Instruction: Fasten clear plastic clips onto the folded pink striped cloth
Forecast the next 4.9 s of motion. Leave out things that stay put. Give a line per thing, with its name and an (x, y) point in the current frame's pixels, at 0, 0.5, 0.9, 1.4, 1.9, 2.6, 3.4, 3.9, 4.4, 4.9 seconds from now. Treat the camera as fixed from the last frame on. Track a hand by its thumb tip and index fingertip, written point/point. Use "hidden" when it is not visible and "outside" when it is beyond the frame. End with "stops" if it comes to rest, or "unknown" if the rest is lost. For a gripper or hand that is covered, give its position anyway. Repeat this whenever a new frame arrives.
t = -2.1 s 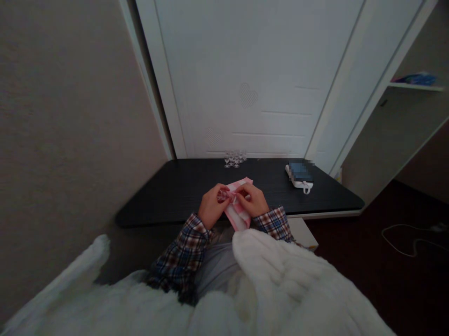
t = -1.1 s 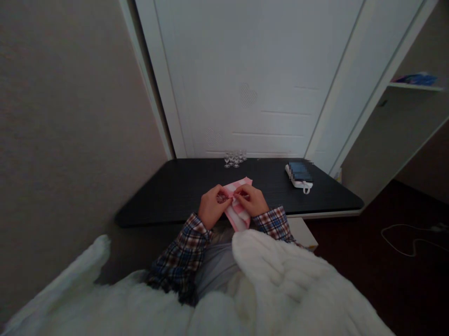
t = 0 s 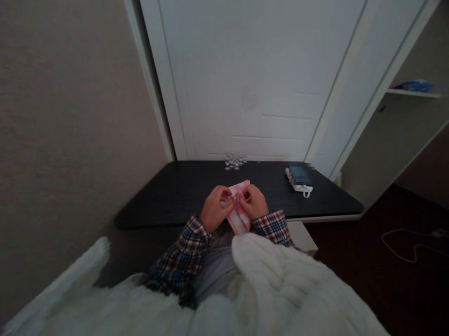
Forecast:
right hand: (240, 195)/(243, 199) (241, 195)/(243, 197) (240, 197)/(242, 199) (241, 197)/(242, 198) (241, 196)/(243, 198) (242, 197)/(241, 196) (239, 194)/(241, 196) (246, 191)/(241, 195) (247, 189)/(241, 190) (243, 191)/(240, 188)

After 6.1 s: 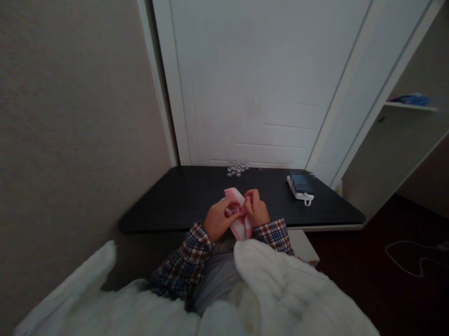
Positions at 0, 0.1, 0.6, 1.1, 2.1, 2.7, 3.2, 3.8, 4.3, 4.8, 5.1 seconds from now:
left hand: (243, 213)/(240, 206) (243, 213)/(240, 206) (242, 216)/(247, 197) (237, 212)/(244, 199) (237, 208)/(233, 194) (238, 210)/(238, 204) (237, 208)/(236, 203) (232, 207)/(233, 202) stops
right hand: (247, 198)/(245, 196) (248, 198)/(245, 196) (245, 201)/(245, 194) (240, 203)/(243, 193) (246, 198)/(240, 198) (244, 198)/(241, 206) (244, 197)/(242, 201) (239, 204)/(238, 202) stops

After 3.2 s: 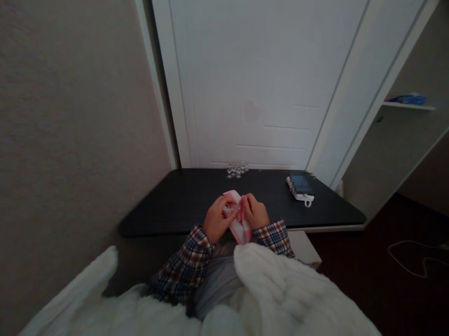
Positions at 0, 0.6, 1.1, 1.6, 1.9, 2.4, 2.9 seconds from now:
right hand: (244, 199)/(242, 203) (240, 206)/(238, 204) stops

